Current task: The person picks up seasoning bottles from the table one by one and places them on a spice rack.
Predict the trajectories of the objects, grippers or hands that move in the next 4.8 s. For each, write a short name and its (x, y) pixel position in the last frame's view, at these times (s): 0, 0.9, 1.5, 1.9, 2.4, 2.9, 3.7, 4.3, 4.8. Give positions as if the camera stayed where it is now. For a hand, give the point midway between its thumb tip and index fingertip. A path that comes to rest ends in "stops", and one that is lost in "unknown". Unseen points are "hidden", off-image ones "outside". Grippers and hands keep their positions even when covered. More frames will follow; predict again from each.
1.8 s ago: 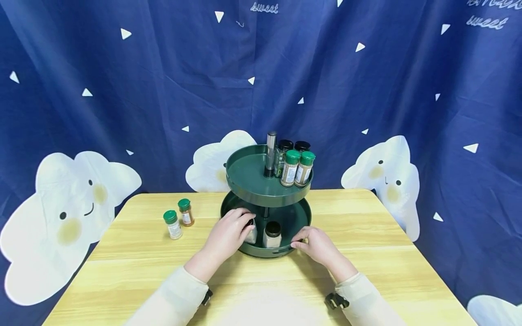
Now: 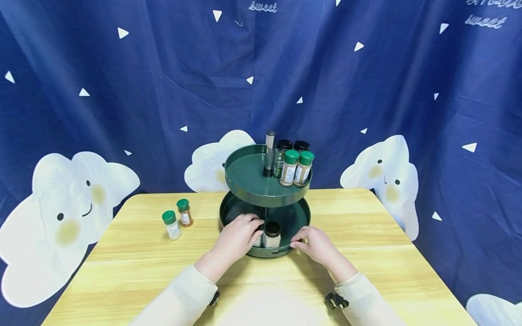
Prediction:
left hand: (261, 229) (261, 228) (260, 228) (258, 230) (252, 229) (245, 228) (220, 217) (202, 209) (195, 209)

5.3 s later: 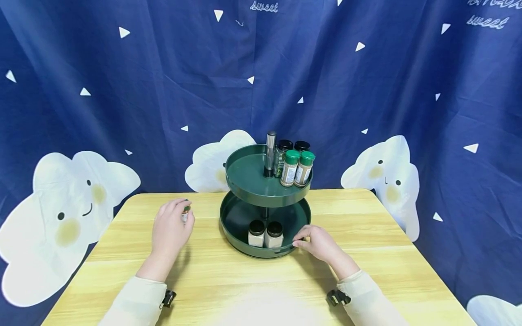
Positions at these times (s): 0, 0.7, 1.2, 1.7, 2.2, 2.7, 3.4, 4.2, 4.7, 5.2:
small green-capped bottle of white seasoning: hidden hidden (174, 220) (174, 221) (173, 222) (175, 226) (176, 230) (181, 231) (187, 230) (193, 230)
left hand: (187, 207) (177, 211) (176, 211) (176, 213) (174, 213) (173, 214) (175, 217) (180, 217) (187, 216) (191, 215)

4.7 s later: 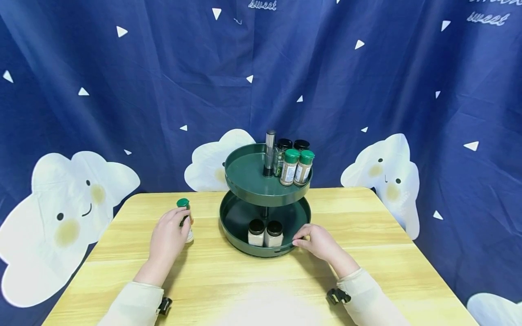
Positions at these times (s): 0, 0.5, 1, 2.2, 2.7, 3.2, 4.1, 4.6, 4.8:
small green-capped bottle of white seasoning: (187, 230) (192, 230) (199, 228) (219, 226) (225, 226) (233, 224) (239, 227) (241, 231) (242, 232)
left hand: (186, 216) (191, 215) (200, 215) (220, 211) (227, 210) (234, 209) (242, 212) (244, 217) (245, 220)

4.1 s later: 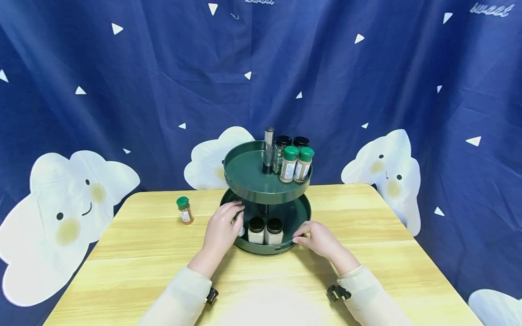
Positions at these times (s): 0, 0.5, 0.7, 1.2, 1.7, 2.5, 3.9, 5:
left hand: (242, 210) (243, 215) (244, 218) (246, 221) (247, 223) (246, 224) (232, 216) (210, 207)

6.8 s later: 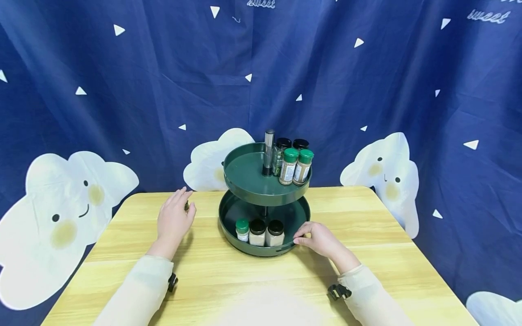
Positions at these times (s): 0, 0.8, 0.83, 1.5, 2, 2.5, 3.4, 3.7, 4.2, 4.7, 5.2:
small green-capped bottle of orange seasoning: (186, 208) (186, 209) (186, 209) (187, 213) (187, 214) (186, 217) (188, 224) (190, 224) (193, 225) (198, 222) (202, 221)
left hand: (189, 198) (187, 200) (187, 200) (186, 203) (185, 204) (186, 206) (188, 209) (191, 209) (195, 210) (199, 209) (203, 209)

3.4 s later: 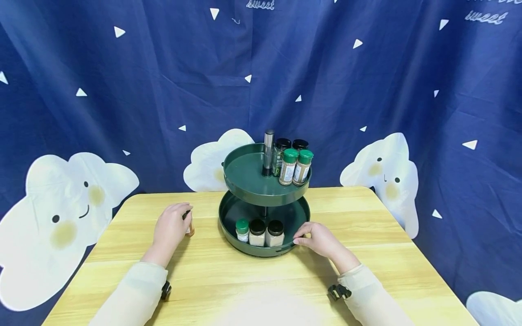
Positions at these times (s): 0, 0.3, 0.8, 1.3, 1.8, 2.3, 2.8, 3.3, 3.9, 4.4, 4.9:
small green-capped bottle of orange seasoning: (188, 224) (190, 224) (193, 225) (198, 223) (202, 221) (210, 220) (219, 220) (226, 220) (230, 221) stops
left hand: (188, 210) (191, 210) (195, 211) (199, 209) (203, 209) (211, 208) (221, 207) (229, 207) (232, 207) stops

